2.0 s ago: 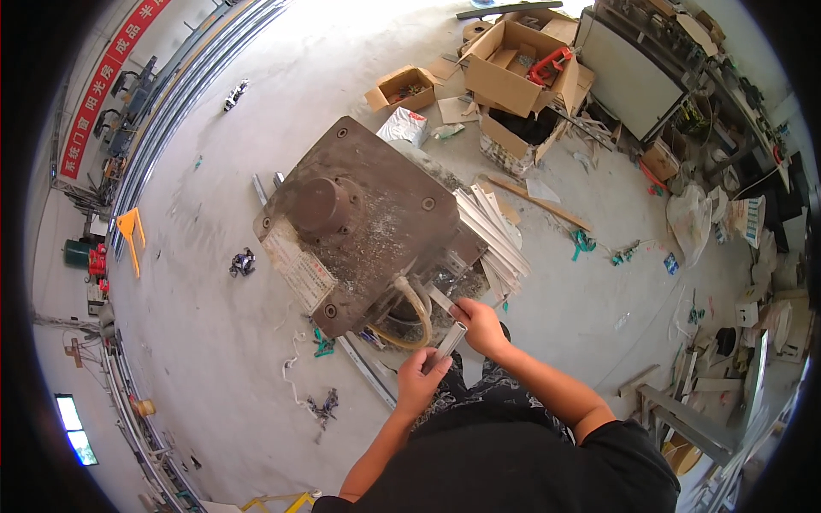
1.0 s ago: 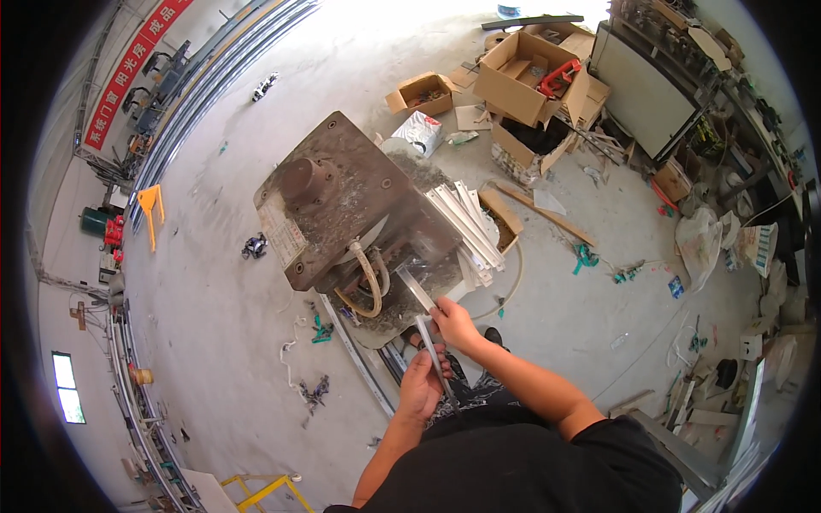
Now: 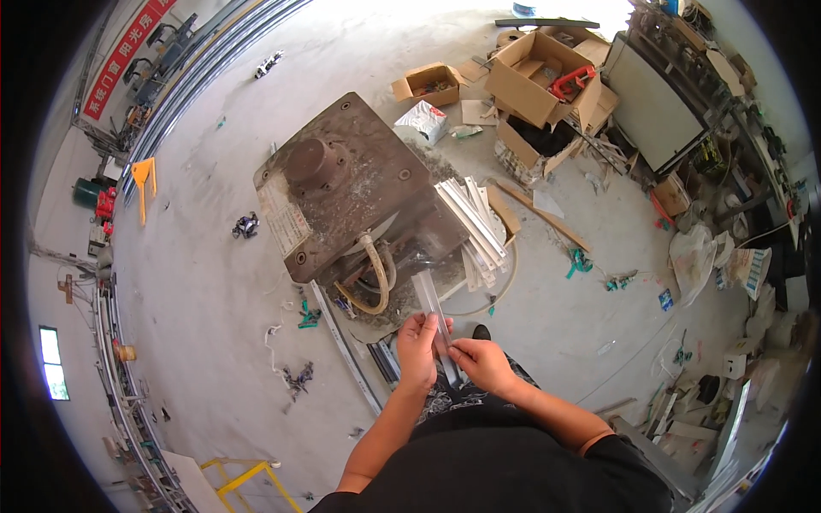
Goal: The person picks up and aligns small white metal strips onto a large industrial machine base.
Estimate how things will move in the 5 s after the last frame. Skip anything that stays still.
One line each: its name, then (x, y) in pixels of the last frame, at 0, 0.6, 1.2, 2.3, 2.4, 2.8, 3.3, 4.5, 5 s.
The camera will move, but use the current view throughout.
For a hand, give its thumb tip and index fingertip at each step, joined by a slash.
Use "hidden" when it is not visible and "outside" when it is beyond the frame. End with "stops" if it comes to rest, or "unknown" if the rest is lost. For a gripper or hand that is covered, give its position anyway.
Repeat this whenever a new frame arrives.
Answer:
white metal strip: (439, 321) (488, 322) (436, 288) (425, 293) (425, 293) (424, 291) (425, 294) (437, 298) (434, 283)
white metal strip: (430, 323) (406, 364) (426, 307) (413, 320) (415, 320) (424, 318) (418, 302) (377, 351) (420, 358)
left hand: (431, 319)/(434, 317) (385, 346)/(389, 346) (438, 308)/(436, 313) (423, 326)/(415, 326) (423, 326)/(416, 324) (432, 324)/(424, 321) (431, 306)/(423, 319) (397, 344)/(402, 330) (420, 362)/(418, 352)
right hand: (450, 356)/(454, 357) (512, 343)/(511, 339) (461, 305)/(466, 313) (438, 312)/(444, 319) (440, 312)/(445, 321) (438, 310)/(443, 319) (446, 325)/(451, 333) (465, 318)/(468, 320) (457, 299)/(460, 306)

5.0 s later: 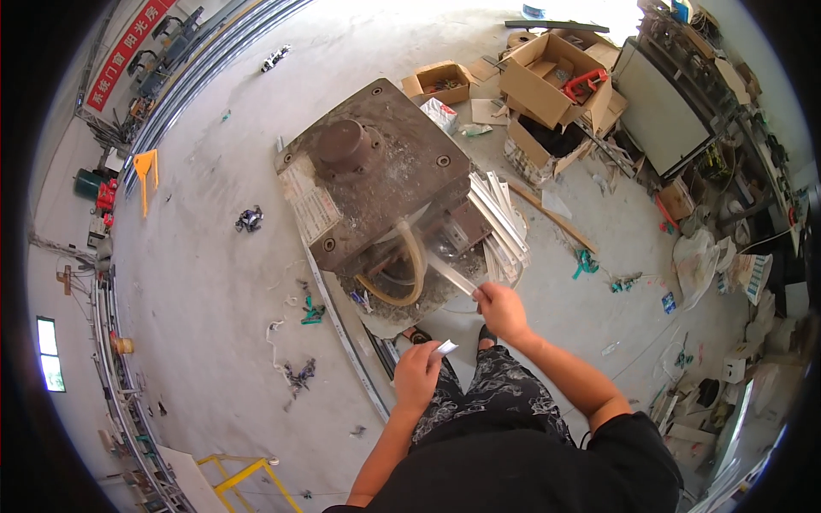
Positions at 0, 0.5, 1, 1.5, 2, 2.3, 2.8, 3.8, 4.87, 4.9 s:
white metal strip: (454, 277) (450, 287) (448, 285) (442, 284) (439, 284) (437, 283) (509, 228) hidden hidden hidden
white metal strip: (439, 353) (422, 337) (421, 335) (442, 316) (446, 333) (441, 330) (435, 351) (456, 285) (444, 290) (445, 291)
left hand: (439, 357)/(436, 346) (433, 350)/(423, 342) (422, 327)/(426, 333) (435, 324)/(441, 324) (451, 346)/(444, 340) (446, 342)/(436, 334) (437, 339)/(436, 327) (453, 280)/(455, 277) (450, 292)/(458, 296) (452, 296)/(460, 301)
right hand: (477, 293)/(479, 300) (459, 299)/(460, 307) (459, 302)/(462, 311) (451, 299)/(457, 308) (451, 304)/(452, 304) (449, 306)/(450, 306) (527, 256)/(530, 253) (487, 304)/(487, 318) (462, 315)/(461, 327) (463, 315)/(459, 326)

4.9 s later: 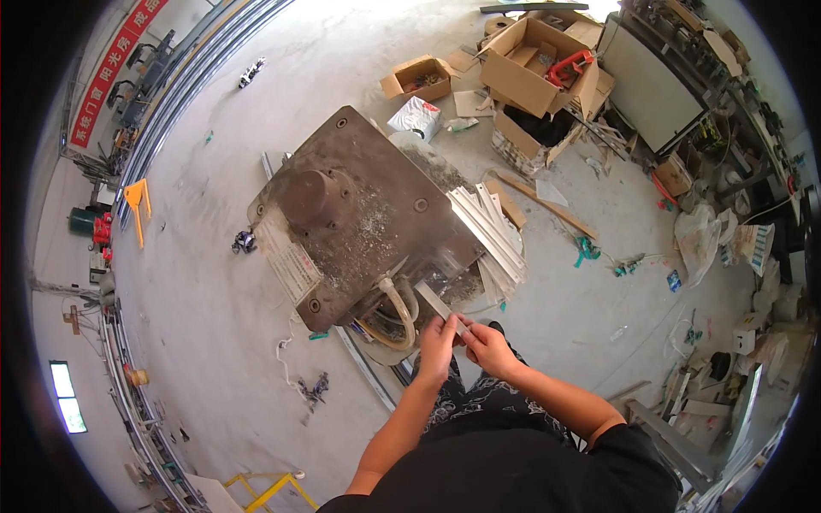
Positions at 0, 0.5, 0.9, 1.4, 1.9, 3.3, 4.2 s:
right hand: (464, 333)/(462, 344) (462, 335)/(463, 347) (463, 334)/(465, 345) (458, 332)/(460, 341) (499, 349)/(499, 344) (465, 318)/(468, 332) (479, 301)/(482, 290)

